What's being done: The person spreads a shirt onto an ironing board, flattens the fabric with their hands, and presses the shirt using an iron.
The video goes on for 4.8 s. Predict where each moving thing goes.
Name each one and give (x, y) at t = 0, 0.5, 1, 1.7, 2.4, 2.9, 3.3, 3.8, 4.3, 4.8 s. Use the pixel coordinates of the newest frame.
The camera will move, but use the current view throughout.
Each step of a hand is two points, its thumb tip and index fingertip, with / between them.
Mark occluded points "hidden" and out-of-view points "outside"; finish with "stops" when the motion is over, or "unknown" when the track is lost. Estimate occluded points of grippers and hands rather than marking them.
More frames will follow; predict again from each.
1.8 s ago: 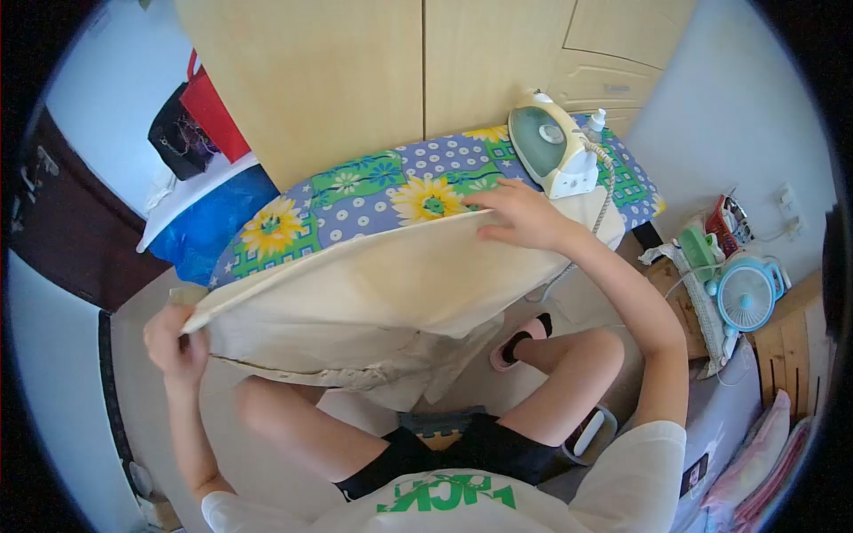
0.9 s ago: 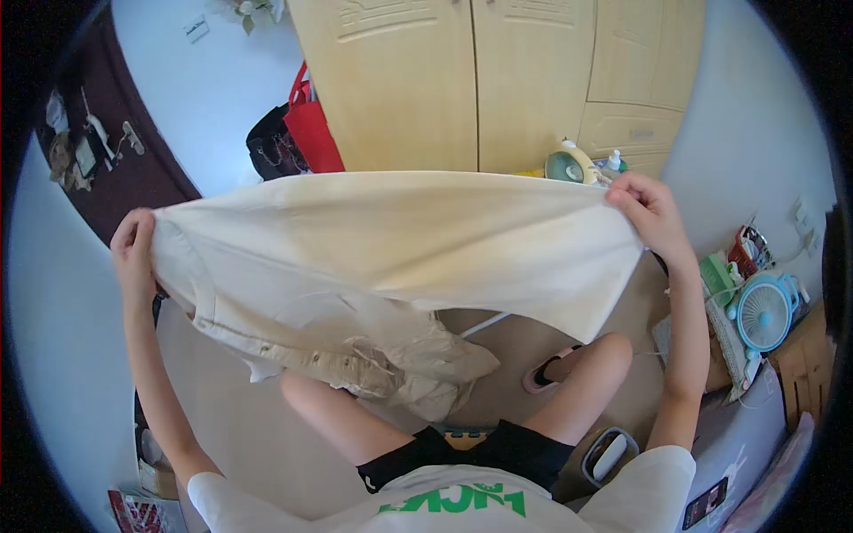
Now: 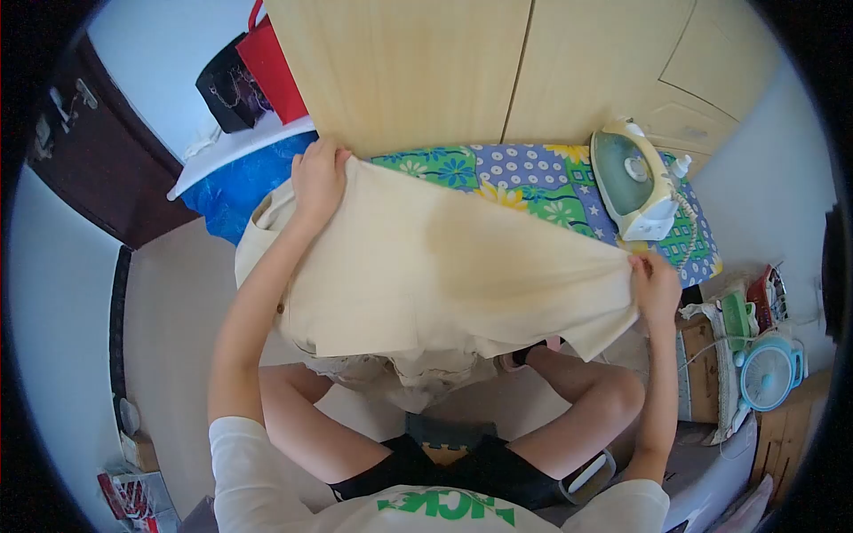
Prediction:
cream button-up shirt: (413, 273) (422, 274) (424, 285) (424, 278) (429, 220) (439, 251) (436, 260) (439, 260) (454, 261) (439, 262)
left hand: (346, 153)/(338, 155) (404, 199)/(405, 183) (451, 255)/(443, 193) (411, 197)/(414, 175) (347, 56)/(347, 44) (392, 161)/(404, 151) (472, 221)/(465, 167) (472, 230)/(465, 170) (487, 229)/(467, 166) (464, 202)/(467, 158)
right hand: (636, 259)/(641, 260) (636, 256)/(642, 255) (619, 271)/(627, 251) (553, 247)/(550, 221) (604, 150)/(603, 140) (557, 205)/(550, 191) (541, 249)/(544, 209) (625, 298)/(629, 276) (656, 270)/(654, 270) (629, 151)/(644, 132)

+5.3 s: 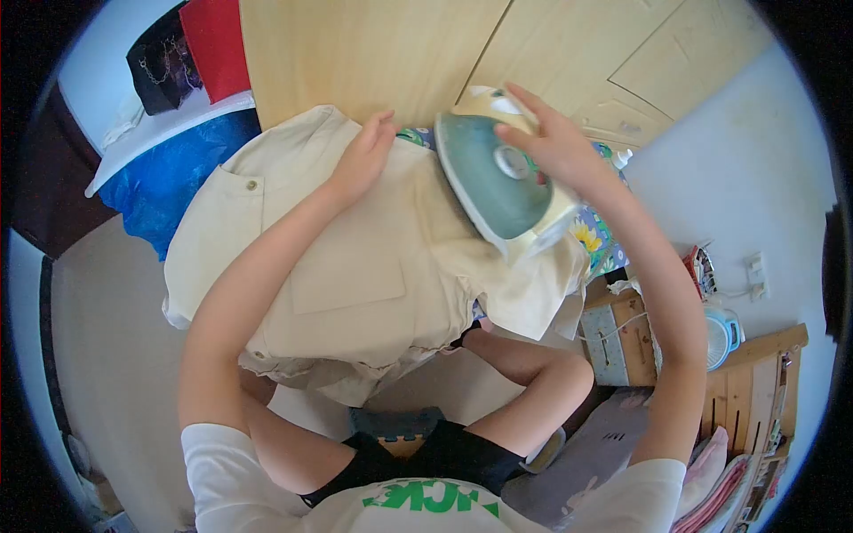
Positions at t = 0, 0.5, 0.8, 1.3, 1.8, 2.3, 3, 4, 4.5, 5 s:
cream button-up shirt: (373, 253) (376, 251) (387, 253) (405, 263) (398, 253) (391, 264) (394, 262) (402, 257) (393, 255) (365, 275)
cream and teal steam iron: (504, 173) (472, 174) (471, 177) (471, 177) (471, 177) (482, 189) (480, 175) stops
left hand: (391, 133)/(392, 116) (395, 133)/(387, 108) (401, 131)/(398, 104) (517, 329)/(554, 317) (560, 304)/(576, 268) (531, 171)/(568, 167) (508, 158)/(546, 152) (474, 326)/(485, 285) (437, 341)/(466, 314) (434, 261)/(418, 204)
right hand: (501, 132)/(511, 94) (482, 146)/(478, 107) (617, 255)/(621, 247) (608, 294)/(591, 305) (573, 351)/(571, 332) (576, 282)/(584, 274) (596, 229)/(606, 226) (594, 286)/(583, 280) (600, 286)/(596, 284) (602, 294)/(597, 295)

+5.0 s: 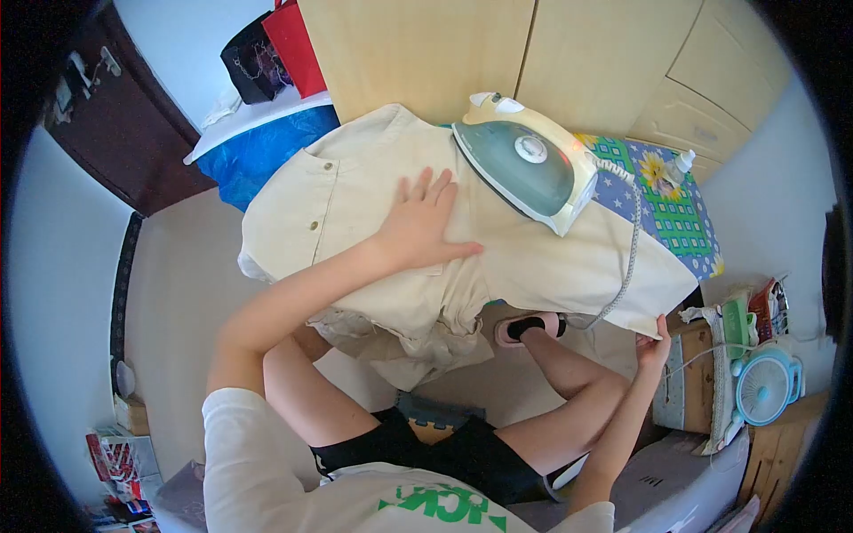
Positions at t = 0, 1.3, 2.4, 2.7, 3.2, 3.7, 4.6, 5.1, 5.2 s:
cream button-up shirt: (420, 253) (423, 226) (402, 218) stops
cream and teal steam iron: (525, 163) (525, 163) (591, 201) (626, 187) (554, 215) (582, 187) (530, 184) (541, 194) (540, 195)
left hand: (473, 240)/(461, 186) (443, 165)/(433, 129) (446, 174)/(447, 140) (445, 166)/(445, 138) unknown
right hand: (664, 313)/(659, 314) (668, 335)/(665, 330) (583, 183)/(585, 138) (622, 173)/(638, 137) (551, 204)/(546, 156) (573, 171)/(589, 135) (524, 175)/(536, 135) (527, 167)/(551, 145) (525, 179)/(543, 151)

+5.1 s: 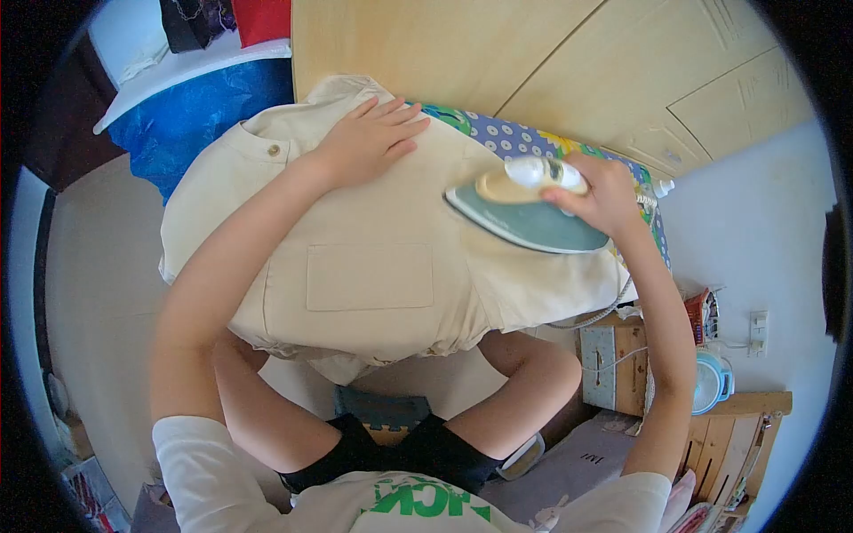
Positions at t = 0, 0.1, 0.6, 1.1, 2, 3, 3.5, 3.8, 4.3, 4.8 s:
cream and teal steam iron: (530, 207) (532, 209) (533, 195) (534, 208) (527, 200) (540, 200) (526, 198) (560, 193) (567, 169) (481, 190)
left hand: (407, 144)/(424, 120) (411, 145)/(423, 121) (404, 152)/(424, 156) (414, 191)/(421, 154) (414, 164)/(425, 129) (410, 156)/(425, 134) (411, 161)/(425, 137) (413, 158)/(425, 138) (400, 123)/(411, 111) (389, 88)/(399, 79)
right hand: (541, 187)/(561, 161) (541, 204)/(555, 169) (539, 177)/(565, 158) (545, 199)/(563, 166) (534, 187)/(556, 157) (553, 185)/(577, 164) (533, 185)/(560, 163) (561, 162)/(589, 158) (575, 117)/(603, 141) (445, 128)/(487, 148)

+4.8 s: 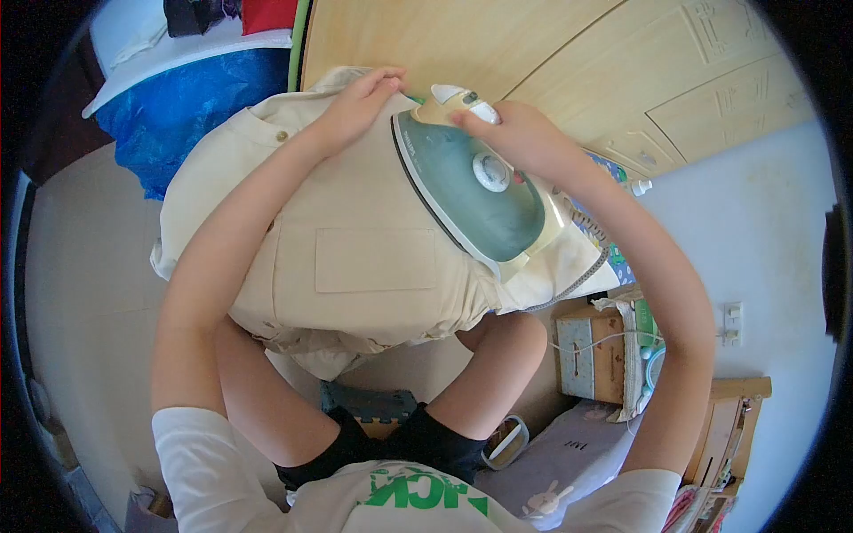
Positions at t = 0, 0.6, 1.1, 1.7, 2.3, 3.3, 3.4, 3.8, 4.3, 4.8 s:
cream button-up shirt: (384, 227) (387, 226) (387, 226) (387, 226) (387, 226) (383, 223) (383, 228) (382, 244) stops
cream and teal steam iron: (477, 183) (526, 194) (548, 194) (556, 191) (554, 194) (559, 179) (528, 175) (422, 191) (439, 198) (432, 179)
left hand: (397, 83)/(404, 75) (419, 170)/(430, 127) (413, 172)/(421, 135) (409, 157)/(417, 134) (424, 194)/(444, 194) (389, 73)/(397, 81) (375, 62)/(390, 73) (397, 50)/(398, 49) (485, 139)/(403, 83) (446, 164)/(437, 107)
right hand: (455, 123)/(487, 144) (518, 144)/(534, 159) (542, 152)/(561, 161) (553, 148)/(568, 158) (554, 148)/(569, 159) (584, 113)/(572, 102) (549, 105)/(541, 84) (430, 92)/(445, 78) (516, 223)/(523, 206) (519, 240)/(535, 217)

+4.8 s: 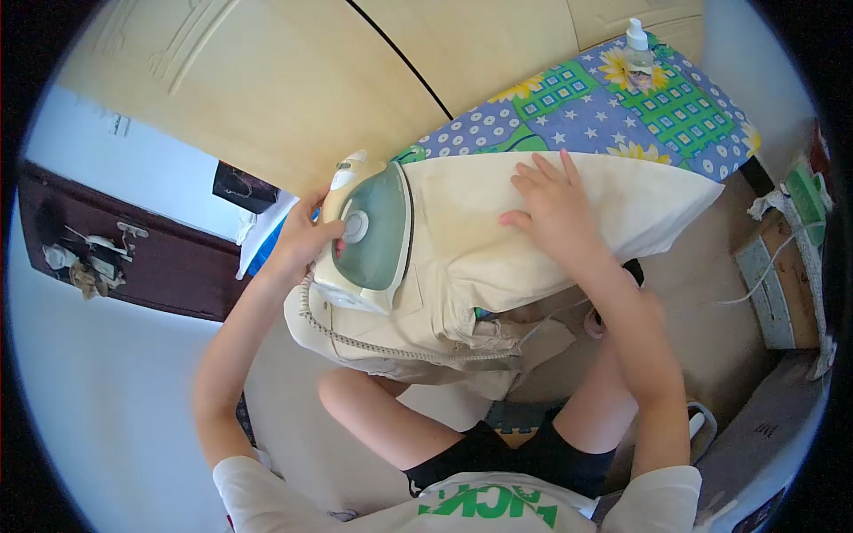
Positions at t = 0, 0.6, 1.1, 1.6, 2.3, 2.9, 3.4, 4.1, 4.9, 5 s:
cream and teal steam iron: (363, 236) (377, 231) (369, 239) (377, 237) (402, 225) (366, 222) (380, 227) (351, 210) (487, 180) (492, 187)
left hand: (345, 228)/(338, 191) (357, 223)/(351, 180) (351, 235)/(344, 186) (353, 239)/(347, 186) (367, 222)/(383, 164) (338, 221)/(346, 166) (353, 226)/(359, 175) (326, 173)/(319, 139) (366, 203)/(373, 187) (378, 198)/(378, 178)
right hand: (508, 218)/(519, 181) (541, 172)/(555, 159) (549, 168)/(559, 158) (554, 177)/(565, 168) (560, 170)/(573, 150) (563, 160)/(576, 140) (570, 158)/(582, 139) (379, 109)/(402, 171) (480, 158)/(483, 134) (493, 162)/(488, 141)

